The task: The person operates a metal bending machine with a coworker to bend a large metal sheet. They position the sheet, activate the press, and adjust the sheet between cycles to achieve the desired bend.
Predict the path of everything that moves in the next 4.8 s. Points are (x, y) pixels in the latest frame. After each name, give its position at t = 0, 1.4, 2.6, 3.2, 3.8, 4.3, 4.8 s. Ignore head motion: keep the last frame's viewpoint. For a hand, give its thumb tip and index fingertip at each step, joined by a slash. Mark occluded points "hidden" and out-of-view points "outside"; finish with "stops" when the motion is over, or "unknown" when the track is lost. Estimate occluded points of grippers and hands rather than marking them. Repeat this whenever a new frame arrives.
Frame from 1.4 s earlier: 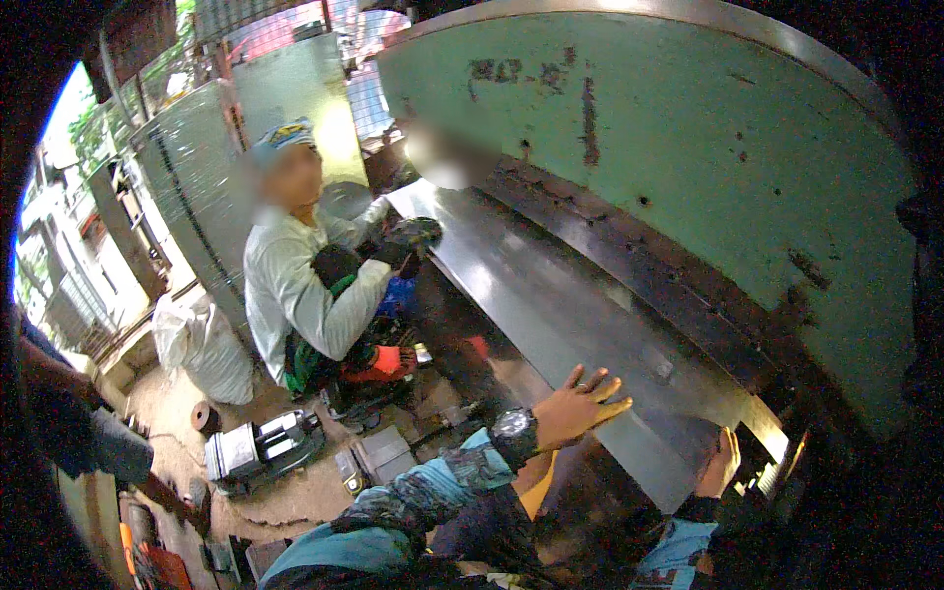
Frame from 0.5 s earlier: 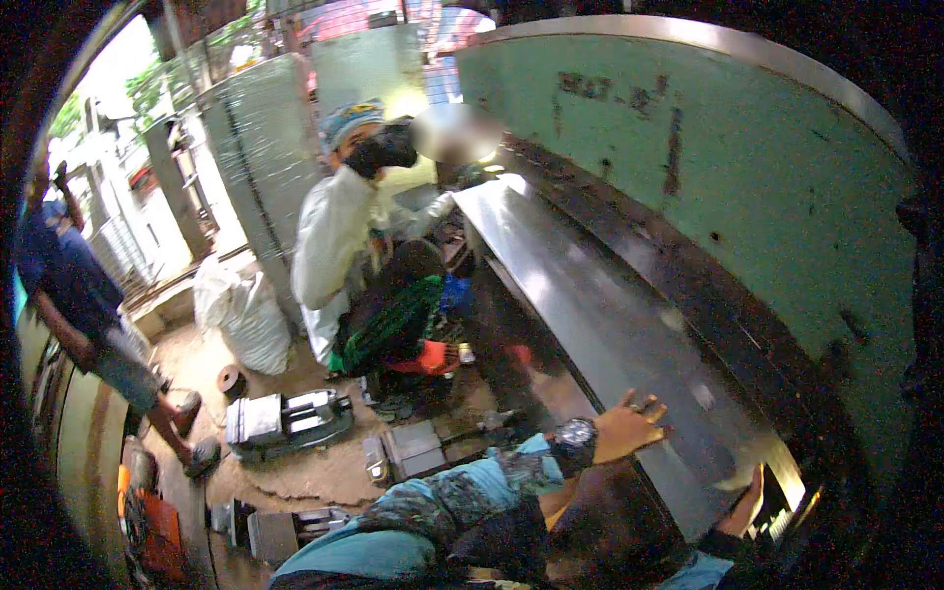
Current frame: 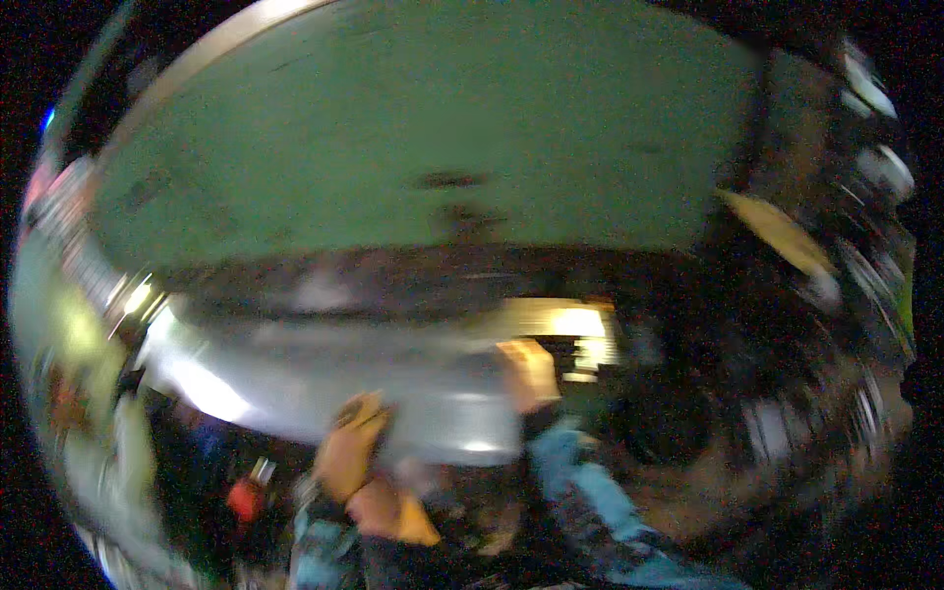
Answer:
large silver metal sheet: (325, 381) (350, 385) (355, 390) (349, 374) (349, 380) (355, 388) (353, 380)
left hand: (376, 437)/(389, 411) (365, 459)/(393, 419) (360, 474)/(395, 431) (388, 466)/(413, 422) (382, 467)/(405, 422) (403, 474)/(413, 422) (511, 358)/(506, 332)
right hand: (506, 358)/(501, 347) (496, 361)/(495, 358) (461, 355)/(479, 328) (518, 376)/(515, 372) (514, 371)/(506, 370) (502, 366)/(494, 367) (499, 366)/(494, 374)

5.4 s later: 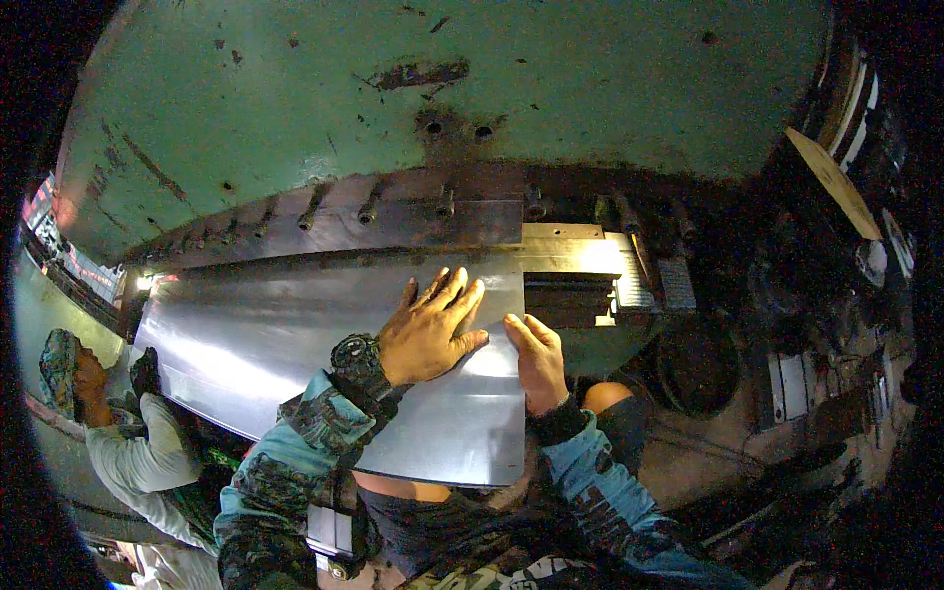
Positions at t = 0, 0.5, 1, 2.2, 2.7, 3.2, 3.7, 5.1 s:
left hand: (484, 345)/(478, 288) (464, 472)/(497, 411) (465, 485)/(486, 414) (451, 485)/(492, 411) (444, 484)/(491, 410) stops
right hand: (507, 319)/(501, 325) (510, 320)/(502, 328) (695, 314)/(706, 309) (691, 293)/(683, 307) (692, 292)/(683, 313) (692, 292)/(682, 307) (691, 293)/(680, 306) (638, 291)/(654, 243)

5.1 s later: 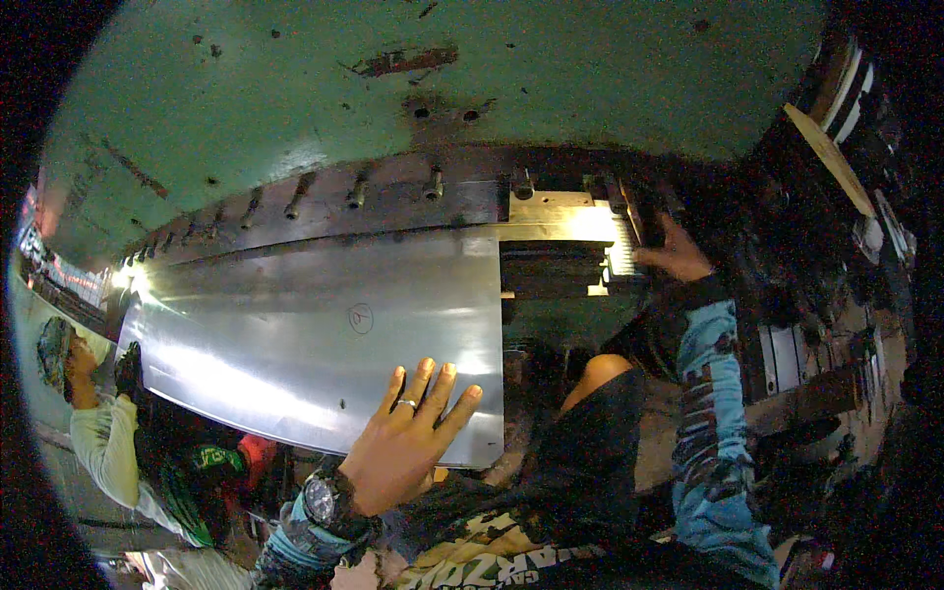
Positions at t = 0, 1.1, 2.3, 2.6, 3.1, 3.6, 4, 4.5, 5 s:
black smartphone with flashlight: (637, 224) (543, 256) stops
right hand: (630, 260)/(646, 210) (510, 274)/(576, 239) (519, 291)/(591, 254) (674, 283)/(696, 297) (686, 260)/(677, 270) (687, 259)/(675, 272) (687, 260)/(670, 266) (686, 257)/(676, 273) (688, 257)/(676, 283)

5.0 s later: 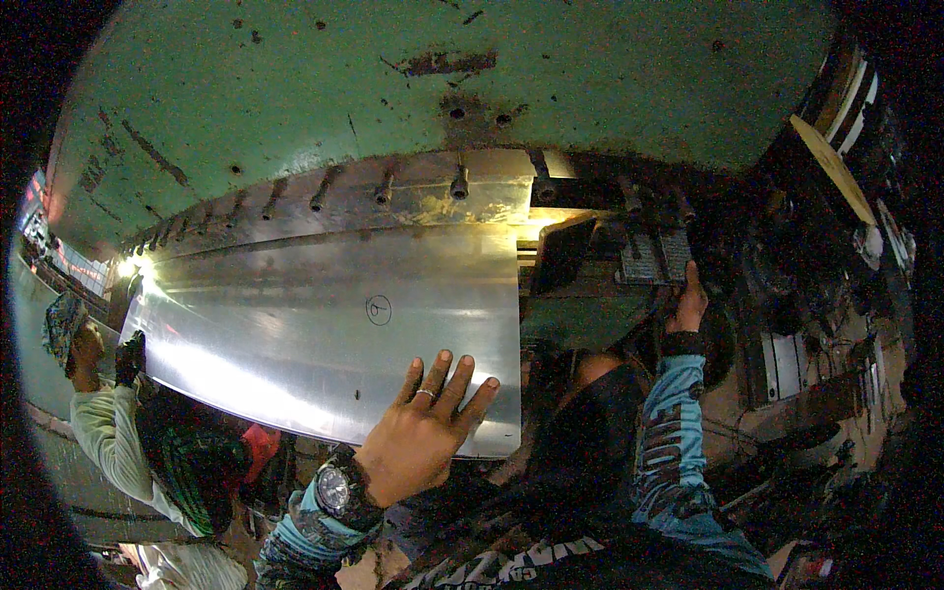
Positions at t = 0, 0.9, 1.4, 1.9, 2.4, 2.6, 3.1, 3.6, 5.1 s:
large silver metal sheet: (327, 320) (311, 340) (299, 316) (312, 339) (313, 342) (311, 342) (310, 346) (320, 342) (318, 341)
black smartphone with flashlight: (562, 254) (562, 254) (562, 254) (562, 254) (562, 254) (562, 254) (562, 254) (555, 255) (634, 236)
left hand: (454, 466)/(494, 383) (472, 425)/(496, 376) (491, 409)/(507, 363) (450, 464)/(487, 381) (452, 478)/(485, 385) (441, 459)/(484, 384) (459, 469)/(485, 386) (449, 454)/(480, 386) (436, 419)/(462, 375)
right hand: (694, 262)/(683, 287) (699, 268)/(690, 272) (629, 288)/(659, 274) (684, 284)/(697, 294) (693, 268)/(673, 284) (690, 260)/(671, 273) (619, 289)/(661, 272) (523, 270)/(588, 232) (673, 262)/(669, 260)

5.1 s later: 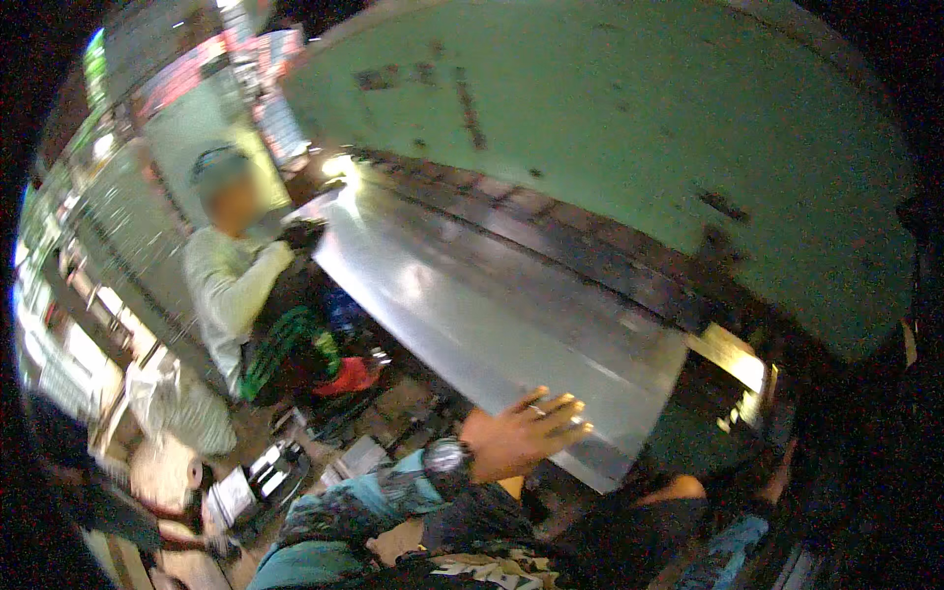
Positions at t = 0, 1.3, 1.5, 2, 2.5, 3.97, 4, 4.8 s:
large silver metal sheet: (494, 324) (493, 255) (484, 254) (509, 257) (504, 296) (473, 320) (472, 320) (474, 366)
left hand: (538, 444)/(585, 424) (595, 330)/(614, 315) (587, 328)/(615, 318) (571, 324)/(606, 312) (551, 386)/(588, 379) (506, 471)/(542, 456) (506, 474)/(541, 457) (483, 510)/(511, 496)
right hand: (790, 440)/(789, 437) (737, 443)/(776, 420) (747, 419)/(767, 412) (757, 416)/(768, 415) (761, 415)/(770, 413) (766, 422)/(760, 412) (769, 426)/(766, 417) (603, 483)/(608, 462)

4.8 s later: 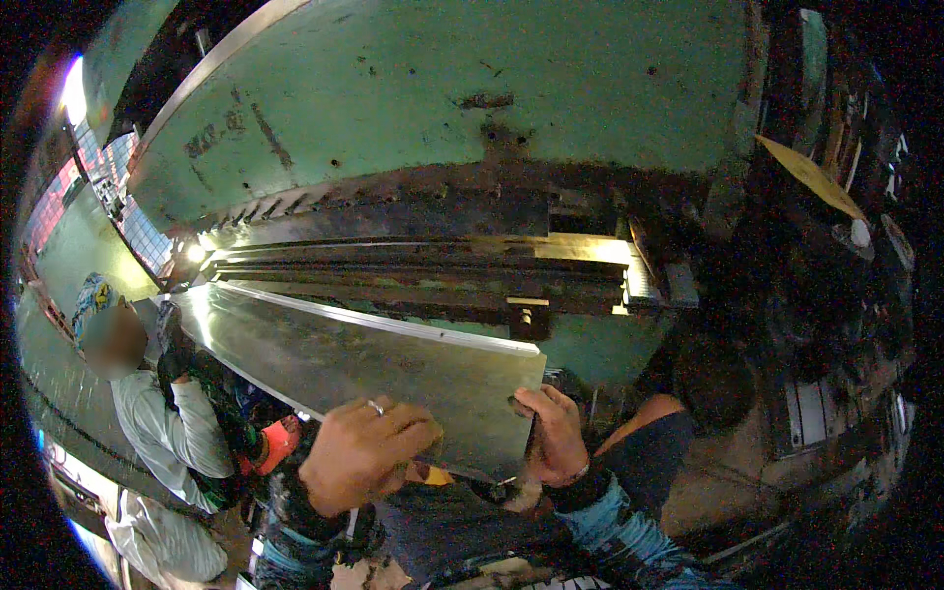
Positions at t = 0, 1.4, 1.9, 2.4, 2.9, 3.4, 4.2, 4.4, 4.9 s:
large silver metal sheet: (369, 369) (392, 387) (411, 395) stops
black smartphone with flashlight: (645, 258) (645, 258) (654, 258) (650, 241) (684, 356) (655, 430) (638, 437) stops
left hand: (419, 463)/(433, 432) (503, 388)/(515, 365) (623, 361)/(631, 335) (565, 420)/(571, 397) (551, 438)/(559, 415) (586, 465)/(594, 447) (597, 460)/(604, 439) (592, 441)/(600, 421) (684, 303)/(691, 279)
right hand: (523, 400)/(518, 382) (691, 315)/(700, 311) (646, 299)/(668, 251) (640, 285)/(654, 233) (653, 380)/(701, 352) (630, 452)/(677, 440) (660, 419)/(691, 409) (674, 332)/(678, 337) (647, 335)/(651, 324)

